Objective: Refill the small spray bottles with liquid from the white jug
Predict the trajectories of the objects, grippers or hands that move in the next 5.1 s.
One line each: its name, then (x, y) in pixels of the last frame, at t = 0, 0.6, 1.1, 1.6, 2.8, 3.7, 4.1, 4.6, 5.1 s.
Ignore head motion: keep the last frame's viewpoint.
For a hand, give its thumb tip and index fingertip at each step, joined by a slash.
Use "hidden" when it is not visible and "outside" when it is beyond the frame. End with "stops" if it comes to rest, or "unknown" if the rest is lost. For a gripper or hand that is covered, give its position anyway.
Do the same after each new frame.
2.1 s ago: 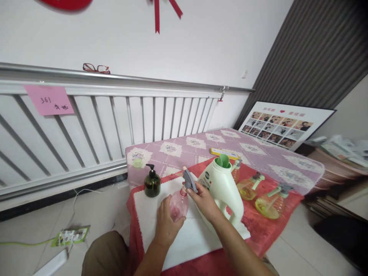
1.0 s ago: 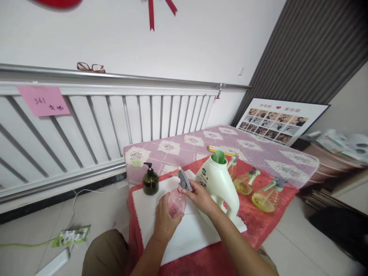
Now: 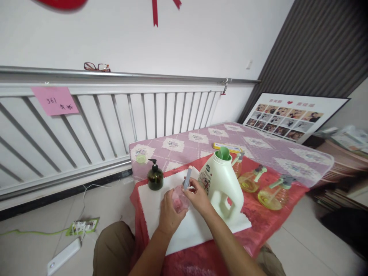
pink translucent spray bottle: (180, 199) (180, 199) (179, 198) (180, 196) (174, 173) stops
grey spray head with pink trigger: (187, 179) (186, 181) (187, 180) (187, 180) (178, 158) stops
yellow ribbed spray bottle: (273, 197) (273, 197) (273, 197) (273, 197) (273, 197) (290, 204) (258, 214) (201, 232) (196, 237)
grey spray head with green trigger: (286, 181) (286, 181) (286, 181) (286, 181) (286, 181) (300, 190) (273, 197) (225, 209) (223, 214)
left hand: (183, 208)/(173, 190) (182, 208)/(173, 190) (182, 207)/(173, 190) (179, 204)/(172, 190) (176, 205)/(173, 195) (173, 201)/(166, 194) unknown
right hand: (182, 188)/(184, 182) (182, 187)/(183, 184) (184, 187)/(183, 183) (177, 201)/(183, 185) (193, 228)/(193, 208) (287, 202)/(297, 196) unknown

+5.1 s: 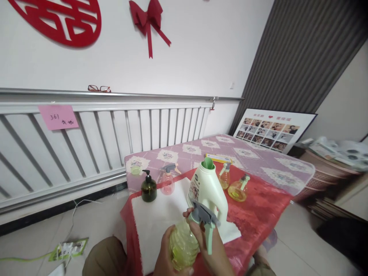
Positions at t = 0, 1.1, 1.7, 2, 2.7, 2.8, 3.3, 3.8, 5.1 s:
yellow ribbed spray bottle: (184, 243) (178, 239) (175, 242) (175, 239) (173, 251) (163, 249) (115, 238) (127, 235) (185, 161)
grey spray head with green trigger: (204, 216) hidden (186, 200) (189, 203) (203, 183) (216, 169) (151, 211) (147, 208) (159, 213)
left hand: (189, 268)/(176, 224) (185, 260)/(168, 225) (179, 261)/(173, 223) (182, 263)/(170, 223) (169, 275)/(174, 232) (161, 271)/(162, 231) (114, 250)/(108, 227) (128, 244)/(121, 223) (185, 170)/(181, 151)

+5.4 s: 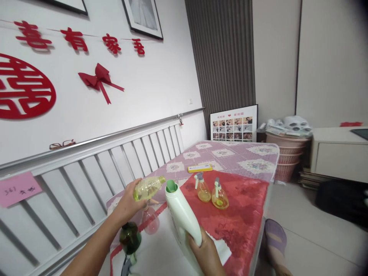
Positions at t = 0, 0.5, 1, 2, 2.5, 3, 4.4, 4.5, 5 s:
left hand: (145, 198)/(140, 179) (146, 198)/(143, 178) (145, 197)/(144, 177) (146, 194)/(145, 173) stops

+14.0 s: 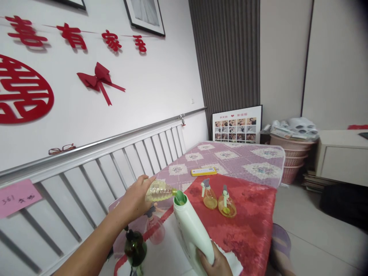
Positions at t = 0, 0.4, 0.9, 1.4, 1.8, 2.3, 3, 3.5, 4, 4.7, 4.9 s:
yellow ribbed spray bottle: (159, 191) (159, 190) (159, 190) (159, 189) (159, 189) (160, 189) (161, 187) (163, 185) (170, 186) stops
left hand: (152, 200)/(155, 177) (151, 200)/(156, 177) (151, 200)/(155, 177) (149, 199)/(156, 176) (148, 198)/(157, 176) (149, 197)/(158, 175) (147, 194)/(160, 173) (149, 190)/(164, 172) (155, 188)/(170, 175) (156, 194)/(174, 174) (155, 194)/(172, 174)

